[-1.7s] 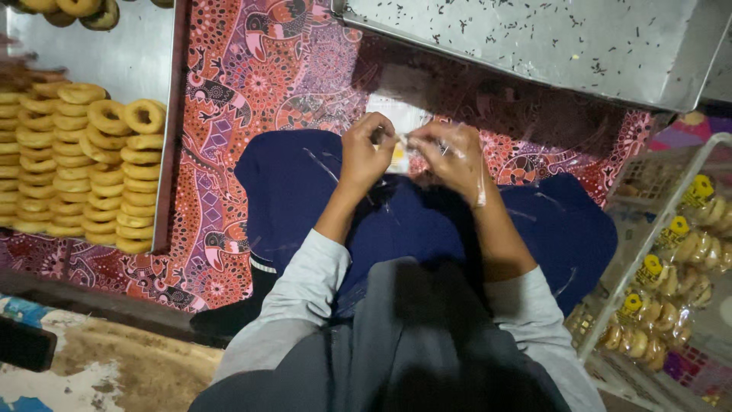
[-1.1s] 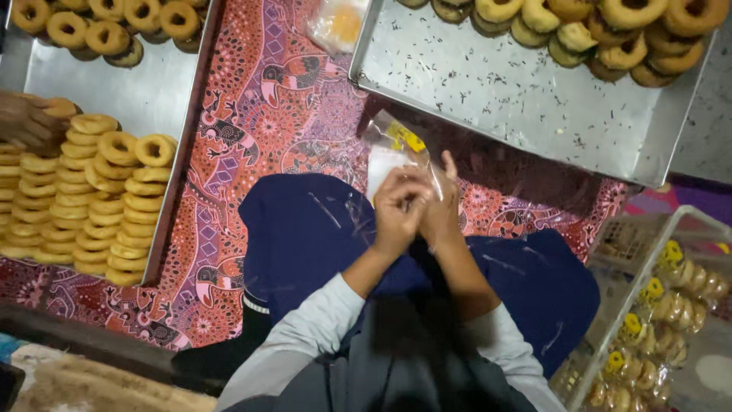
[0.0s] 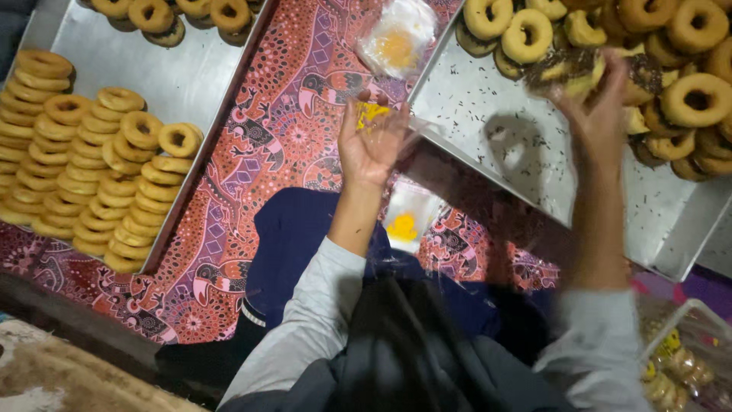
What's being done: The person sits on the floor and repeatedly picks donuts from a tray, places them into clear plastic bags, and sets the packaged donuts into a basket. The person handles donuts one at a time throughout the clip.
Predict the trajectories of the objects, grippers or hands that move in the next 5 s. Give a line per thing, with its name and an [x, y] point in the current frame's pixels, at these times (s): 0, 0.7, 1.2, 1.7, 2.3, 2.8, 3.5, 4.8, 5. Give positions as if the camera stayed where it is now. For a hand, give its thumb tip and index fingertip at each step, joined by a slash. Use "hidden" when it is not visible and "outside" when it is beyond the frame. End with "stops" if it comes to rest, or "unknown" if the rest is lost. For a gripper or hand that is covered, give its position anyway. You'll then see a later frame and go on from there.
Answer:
clear plastic bag with yellow logo: [380, 121] [420, 176] [389, 223] [331, 287] [326, 288] [349, 286] [412, 237] [450, 247] [456, 248]
chocolate sprinkle donut: [570, 72] [424, 183] [389, 221] [329, 297] [325, 298] [347, 295] [412, 237] [450, 247] [456, 248]
clear plastic bag with yellow logo: hidden hidden hidden hidden hidden hidden [430, 201] [421, 180] [388, 156]
left hand: [348, 98]/[366, 89] [438, 221]/[393, 169] [416, 280]/[414, 243] [321, 252]/[333, 247] [317, 264]/[320, 251] [328, 261]/[336, 259] [392, 239]/[387, 237] [411, 202]/[387, 165] [379, 144]/[371, 135]
right hand: [540, 101]/[592, 52] [418, 200]/[446, 164] [411, 229]/[418, 192] [343, 285]/[345, 281] [388, 243]/[390, 226] [367, 259]/[350, 255] [418, 230]/[427, 215] [424, 209]/[431, 185] [445, 160]/[437, 157]

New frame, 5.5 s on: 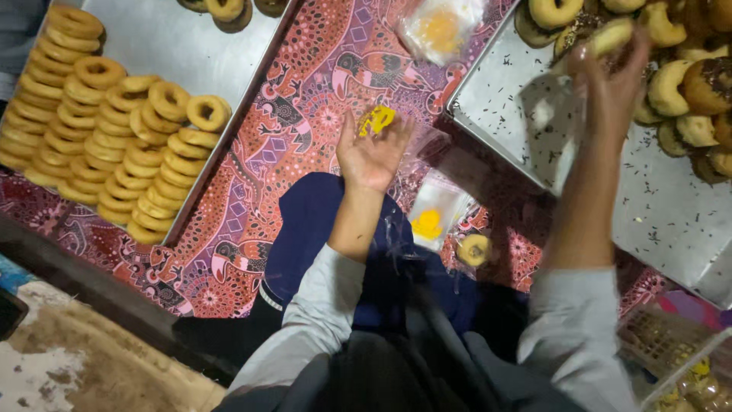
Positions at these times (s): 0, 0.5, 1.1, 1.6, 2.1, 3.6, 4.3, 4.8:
clear plastic bag with yellow logo: [380, 128] [417, 160] [389, 209] [355, 264] [371, 267] [384, 256] [345, 259] [358, 246]
chocolate sprinkle donut: [600, 46] [421, 166] [388, 204] [350, 276] [363, 276] [382, 261] [343, 265] [357, 245]
left hand: [347, 112]/[374, 107] [385, 137]/[421, 117] [423, 276]/[422, 247] [342, 242]/[346, 232] [351, 255]/[356, 248] [359, 264]/[364, 249] [315, 234]/[330, 238] [336, 247]/[338, 252]
right hand: [571, 59]/[631, 27] [421, 190]/[450, 152] [409, 230]/[414, 192] [361, 267]/[362, 263] [413, 226]/[412, 208] [396, 282]/[404, 243] [362, 247]/[361, 244] [381, 241]/[381, 244]

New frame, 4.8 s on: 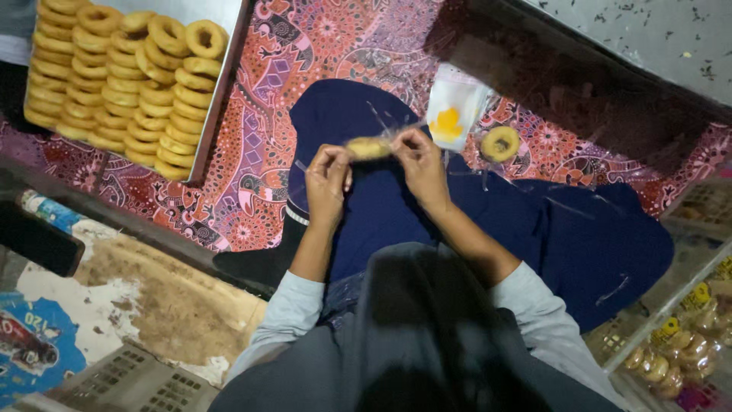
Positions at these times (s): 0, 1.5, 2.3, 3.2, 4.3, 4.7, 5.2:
clear plastic bag with yellow logo: [500, 144] [500, 144] [500, 144] [513, 135] outside [621, 376] [624, 365]
chocolate sprinkle donut: [500, 144] [500, 144] [500, 144] [513, 135] outside [621, 376] [624, 365]
clear plastic bag with yellow logo: [369, 148] [374, 171] [438, 131] [506, 124] outside [626, 374] [622, 360]
chocolate sprinkle donut: [368, 148] [373, 182] [438, 131] [506, 124] outside [626, 374] [622, 360]
left hand: [347, 151]/[350, 157] [354, 150]/[358, 153] [414, 149]/[412, 147] [497, 123]/[497, 114] [595, 276]/[638, 262] [521, 160]/[525, 142] [436, 84]/[436, 84]
right hand: [393, 141]/[394, 145] [391, 145]/[384, 152] [455, 127]/[457, 116] [564, 124]/[565, 110] outside [620, 386]/[627, 375] [667, 354]/[673, 349]

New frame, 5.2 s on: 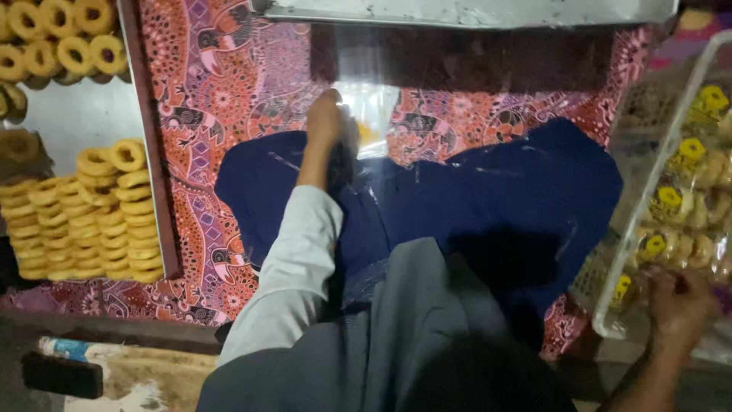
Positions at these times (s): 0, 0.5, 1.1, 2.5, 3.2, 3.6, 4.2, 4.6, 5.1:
clear plastic bag with yellow logo: [368, 118] [368, 112] [350, 92] [242, 50] [249, 160] [225, 190] [230, 193] [245, 198] [336, 149]
chocolate sprinkle donut: hidden hidden outside [228, 56] [209, 153] [198, 211] [209, 207] [230, 206] [334, 149]
left hand: [338, 104]/[339, 104] [352, 104]/[352, 96] [326, 77]/[309, 49] [213, 51]/[222, 25] [262, 156]/[265, 146] [257, 175]/[260, 165] [248, 186]/[230, 177] [265, 185]/[271, 185] [336, 167]/[333, 166]
right hand: [658, 268]/[663, 261] [405, 140]/[402, 121] [357, 100]/[358, 67] [291, 84]/[283, 39] [285, 152]/[283, 135] [256, 185]/[246, 176] [302, 183]/[295, 167] [282, 163]/[274, 168] [362, 135]/[370, 120]

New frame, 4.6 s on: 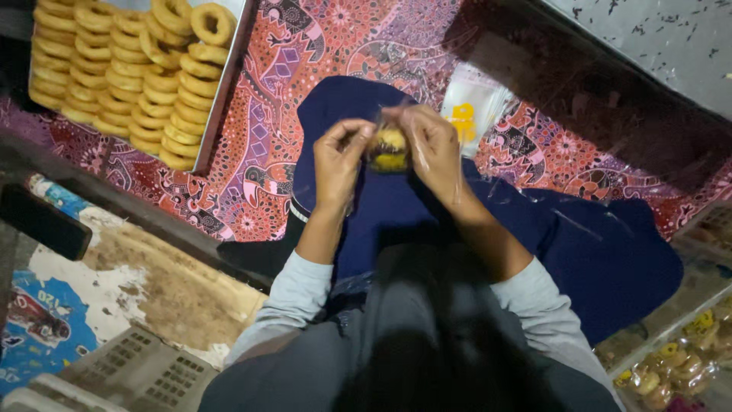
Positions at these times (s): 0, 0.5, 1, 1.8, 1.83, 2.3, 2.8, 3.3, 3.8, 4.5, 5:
clear plastic bag with yellow logo: [390, 143] [460, 124] [518, 153] stops
chocolate sprinkle donut: [389, 150] [460, 124] [518, 153] stops
clear plastic bag with yellow logo: hidden [501, 90] [501, 90] [499, 67] [501, 64] [468, 32] outside outside [410, 63] [374, 166] [383, 162]
chocolate sprinkle donut: hidden hidden hidden hidden hidden hidden hidden [446, 17] [410, 64] [378, 167] [386, 165]
left hand: [364, 125]/[368, 127] [440, 138]/[437, 136] [467, 93]/[475, 82] [464, 78]/[467, 66] [465, 78]/[468, 66] [455, 16]/outside outside outside [440, 132]/[439, 98] [367, 129]/[377, 123] [379, 132]/[383, 126]
right hand: [408, 113]/[391, 112] [470, 114]/[481, 101] [522, 98]/[533, 88] [516, 84]/[521, 70] [514, 90]/[521, 71] [469, 89]/[468, 61] outside [439, 53]/outside [438, 91]/[430, 42] [377, 143]/[364, 109] [394, 148]/[386, 119]

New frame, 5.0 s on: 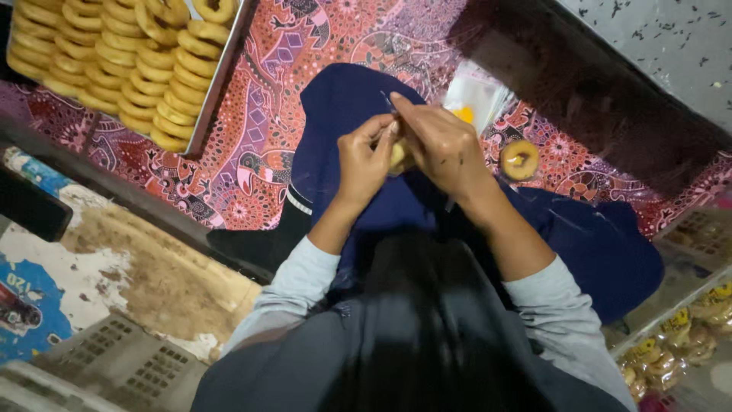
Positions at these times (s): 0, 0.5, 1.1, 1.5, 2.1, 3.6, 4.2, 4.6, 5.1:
clear plastic bag with yellow logo: [398, 152] [398, 121] [395, 127] [398, 133] [530, 154] [520, 157] stops
chocolate sprinkle donut: [398, 156] [396, 128] [393, 132] [397, 134] [531, 154] [520, 157] stops
clear plastic bag with yellow logo: hidden hidden hidden [481, 100] [481, 100] [397, 2] [463, 19] [411, 107] [392, 158]
chocolate sprinkle donut: hidden hidden hidden hidden hidden outside [471, 25] [412, 108] [387, 177]
left hand: [393, 122]/[397, 116] [402, 143]/[388, 123] [364, 119]/[369, 122] [377, 145]/[376, 149] [483, 87]/[489, 79] outside outside [434, 147]/[443, 126] [380, 138]/[387, 131]
right hand: [410, 138]/[405, 107] [415, 155]/[418, 126] [420, 99]/[408, 107] [427, 147]/[430, 150] [559, 120]/[576, 110] outside [467, 46]/outside [436, 129]/[428, 90] [392, 155]/[394, 150]

